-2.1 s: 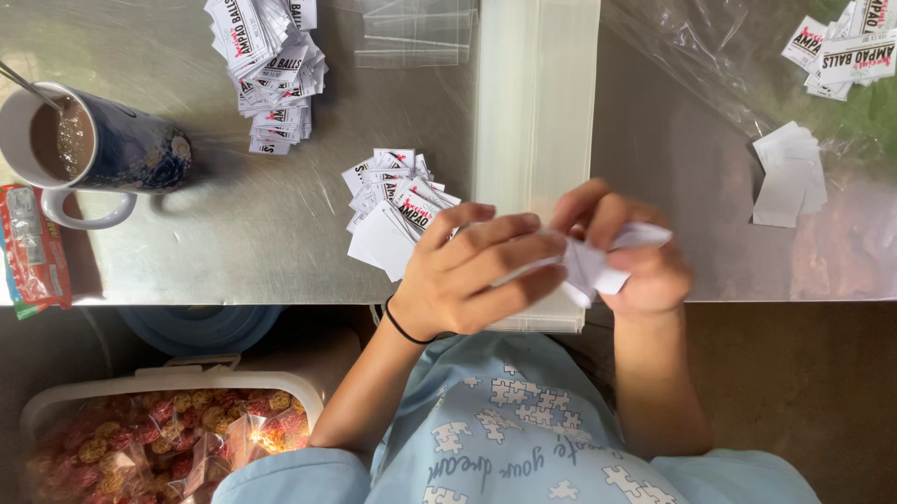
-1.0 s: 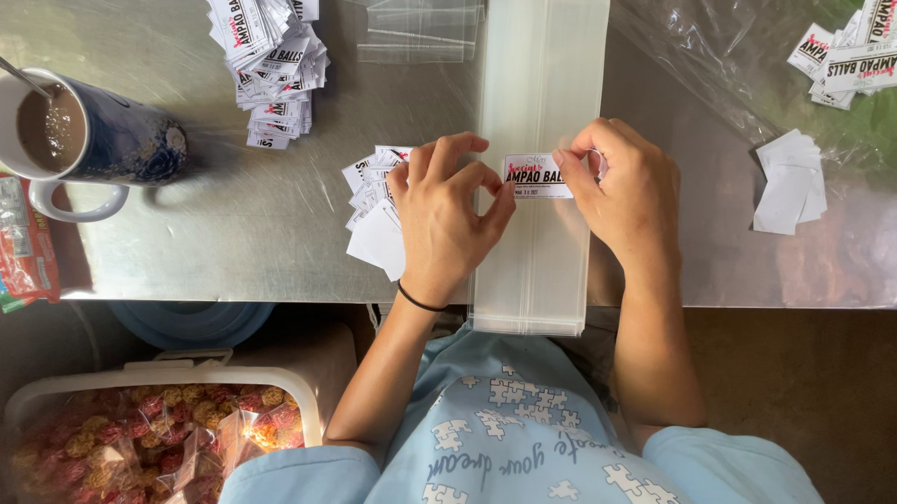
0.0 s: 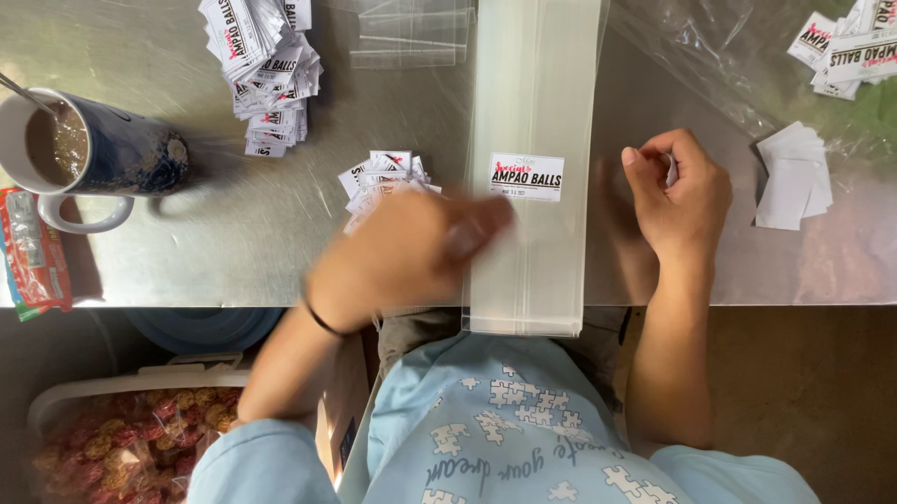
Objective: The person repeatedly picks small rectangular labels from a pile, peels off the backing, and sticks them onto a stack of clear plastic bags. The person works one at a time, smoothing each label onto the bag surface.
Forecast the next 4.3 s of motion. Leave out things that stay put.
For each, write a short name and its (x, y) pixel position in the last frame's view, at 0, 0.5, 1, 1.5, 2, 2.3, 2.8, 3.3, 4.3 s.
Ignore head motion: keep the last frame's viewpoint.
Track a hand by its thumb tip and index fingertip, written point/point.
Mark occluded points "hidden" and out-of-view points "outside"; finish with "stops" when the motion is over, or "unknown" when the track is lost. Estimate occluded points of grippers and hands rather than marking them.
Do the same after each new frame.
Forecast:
bunch of white backing papers: (670, 171) (668, 168) (667, 171) (619, 258) (615, 276) (591, 265) (636, 239) (613, 220) (607, 169)
Ampao Balls label: hidden hidden (423, 203) (507, 256) (516, 266) (533, 262) (562, 255) (537, 228) (534, 176)
left hand: (458, 228)/(467, 199) (400, 42)/(387, 22) (425, 218)/(421, 195) (532, 253)/(531, 241) (536, 273)/(534, 261) (540, 257)/(536, 252) (537, 280)/(543, 275) (527, 221)/(533, 198) (505, 166)/(486, 179)
right hand: (630, 152)/(649, 163) (627, 152)/(645, 161) (624, 152)/(641, 161) (559, 244)/(563, 238) (560, 265)/(565, 260) (559, 246)/(560, 243) (639, 248)/(627, 247) (560, 223)/(568, 213) (562, 160)/(578, 167)

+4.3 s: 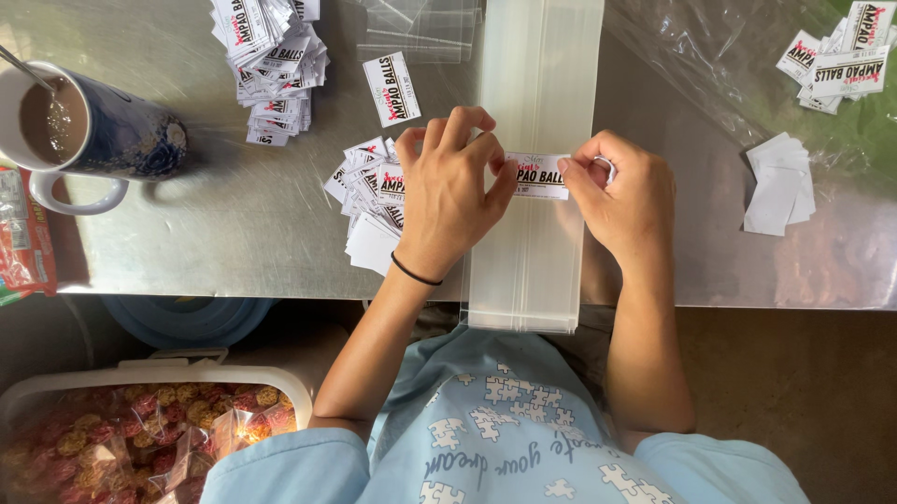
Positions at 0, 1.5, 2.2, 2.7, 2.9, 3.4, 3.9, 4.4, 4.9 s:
bunch of white backing papers: (607, 171) (669, 171) (670, 175) (656, 187) (657, 190) (663, 218) (659, 257) (658, 278) (648, 270)
Ampao Balls label: (391, 90) (391, 90) (399, 103) (410, 98) (413, 98) (414, 111) stops
Ampao Balls label: hidden hidden hidden hidden hidden (533, 199) (553, 243) (552, 269) (549, 251)
clear plastic bag: (534, 154) outside outside stops
left hand: (510, 164)/(491, 176) outside (398, 127)/(381, 80) (436, 114)/(408, 87) (437, 109)/(407, 65) (541, 183)/(546, 167) (573, 246)/(579, 220) (574, 272)/(579, 260) (568, 263)/(569, 251)
right hand: (564, 161)/(579, 168) (629, 155)/(647, 164) (628, 158)/(643, 165) (606, 171)/(622, 176) (607, 174)/(623, 179) (613, 206)/(623, 199) (599, 240)/(608, 236) (600, 263)/(608, 259) (597, 255)/(601, 256)

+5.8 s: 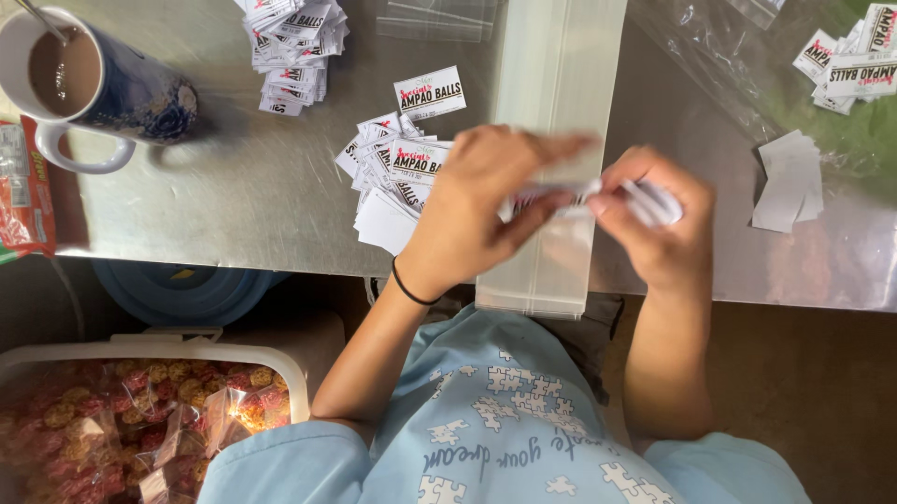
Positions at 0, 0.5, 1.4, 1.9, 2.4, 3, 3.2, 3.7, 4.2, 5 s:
bunch of white backing papers: (655, 203) (623, 162) (687, 161) (675, 169) (667, 175) (690, 182) (697, 187) (687, 204) (671, 213) (625, 214)
Ampao Balls label: (556, 202) (553, 163) (552, 161) hidden hidden hidden hidden hidden hidden hidden
Ampao Balls label: hidden hidden hidden hidden hidden hidden (416, 214) (404, 166) (408, 167) (413, 172)
clear plastic bag: (555, 126) (555, 126) (555, 126) (661, 57) outside hidden hidden hidden hidden hidden
left hand: (556, 201)/(566, 150) (526, 170)/(510, 180) (544, 317)/(556, 243) unknown
right hand: (596, 199)/(607, 197) (584, 145)/(602, 153) (652, 143)/(670, 155) (645, 147)/(661, 161) (638, 150)/(653, 160) (649, 157)/(664, 175) (652, 158)/(669, 180) (640, 176)/(655, 192) (618, 187)/(633, 196) (566, 202)/(574, 200)

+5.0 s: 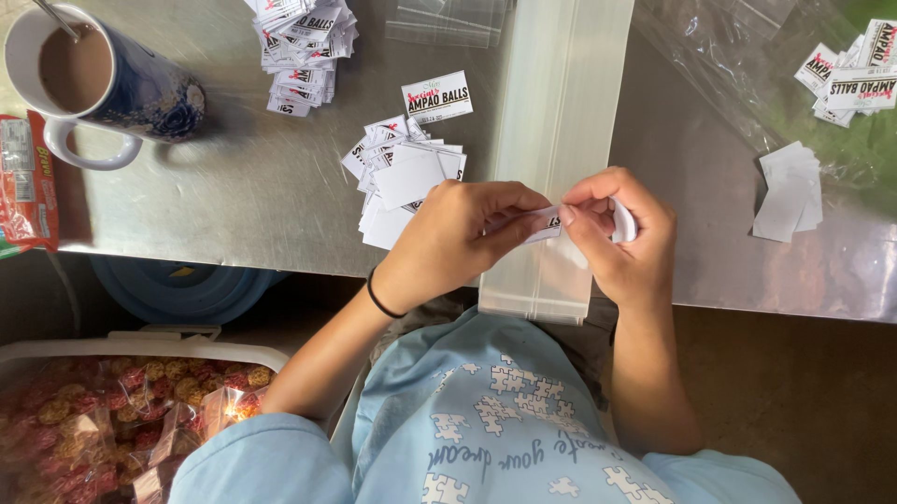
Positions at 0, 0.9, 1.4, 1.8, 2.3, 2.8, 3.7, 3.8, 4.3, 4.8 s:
bunch of white backing papers: (622, 221) (613, 250) (615, 235) (629, 238) (631, 243) (625, 241) (613, 264) (614, 265) (677, 218) (685, 158)
Ampao Balls label: (537, 224) (531, 242) (560, 240) (560, 236) (559, 241) (538, 243) (554, 295) (555, 297) (532, 281) (586, 135)
left hand: (543, 223)/(544, 214) (554, 241)/(551, 231) (554, 230)/(556, 219) (550, 241)/(562, 229) (548, 245)/(560, 230) (549, 259)/(573, 247) (570, 285)/(578, 278) (570, 283)/(581, 279) (537, 251)/(540, 249) (546, 144)/(523, 131)
right hand: (564, 208)/(572, 206) (567, 242)/(574, 236) (577, 231)/(574, 226) (575, 234)/(570, 233) (578, 243)/(573, 238) (577, 252)/(577, 250) (606, 276)/(585, 268) (603, 280)/(591, 275) (668, 225)/(650, 213) (631, 153)/(636, 155)

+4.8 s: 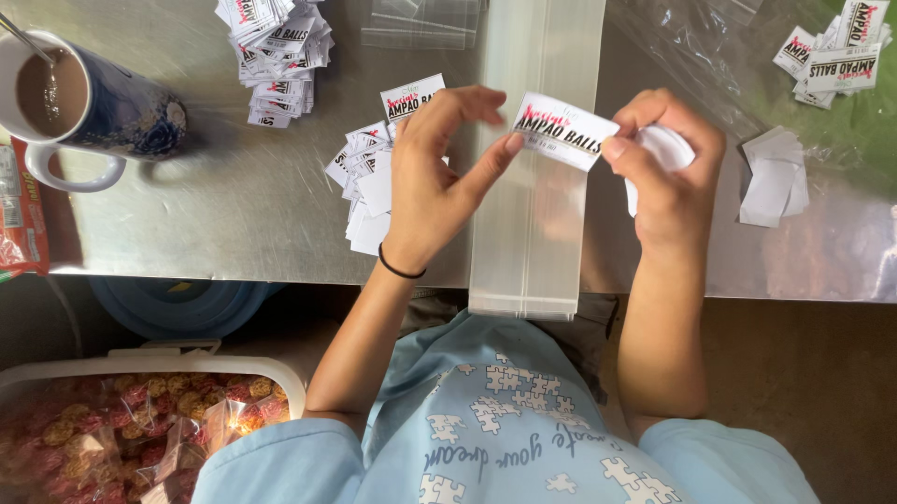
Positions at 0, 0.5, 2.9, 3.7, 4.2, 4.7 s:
bunch of white backing papers: (664, 150) (614, 143) (669, 191) (629, 233) (608, 246) (613, 235)
Ampao Balls label: (565, 132) (541, 154) hidden hidden hidden hidden
Ampao Balls label: hidden hidden hidden hidden (396, 200) (518, 243)
left hand: (525, 143)/(502, 131) (512, 172)/(498, 180) (425, 69)/(428, 16) (399, 163)/(400, 153) (422, 194)/(430, 177) (540, 231)/(540, 221)
right hand: (611, 148)/(616, 149) (575, 139)/(588, 144) (633, 169)/(645, 177) (581, 202)/(592, 205) (557, 216)/(568, 209) (562, 235)/(564, 232)

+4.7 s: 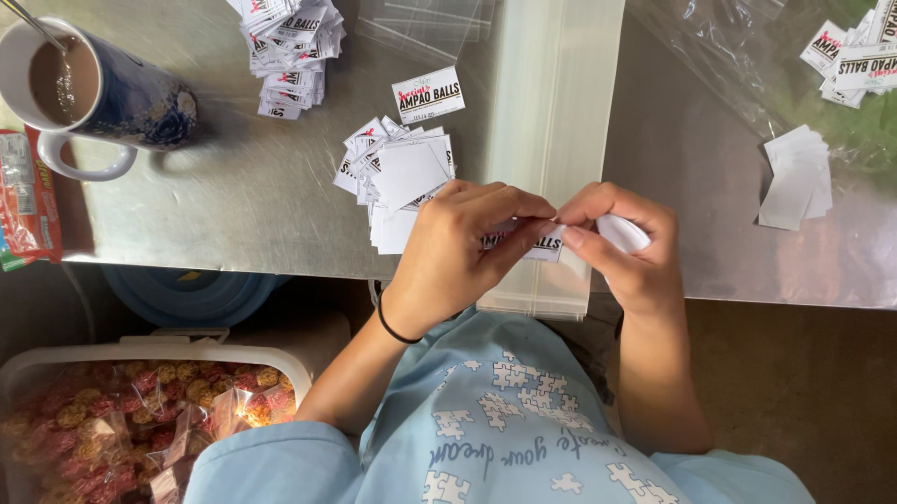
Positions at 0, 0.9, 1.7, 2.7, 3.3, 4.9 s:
bunch of white backing papers: (622, 234) (606, 242) (610, 237) (646, 205) (621, 154) (691, 172)
Ampao Balls label: (523, 241) hidden hidden (549, 204) (555, 160) hidden
left hand: (545, 229)/(546, 219) (547, 234)/(561, 219) (542, 235)/(559, 219) (545, 197)/(541, 164) (526, 158)/(508, 173) unknown
right hand: (569, 232)/(571, 229) (566, 225)/(567, 221) (565, 231)/(565, 225) (589, 197)/(598, 196) (581, 139)/(601, 148) (654, 150)/(670, 162)

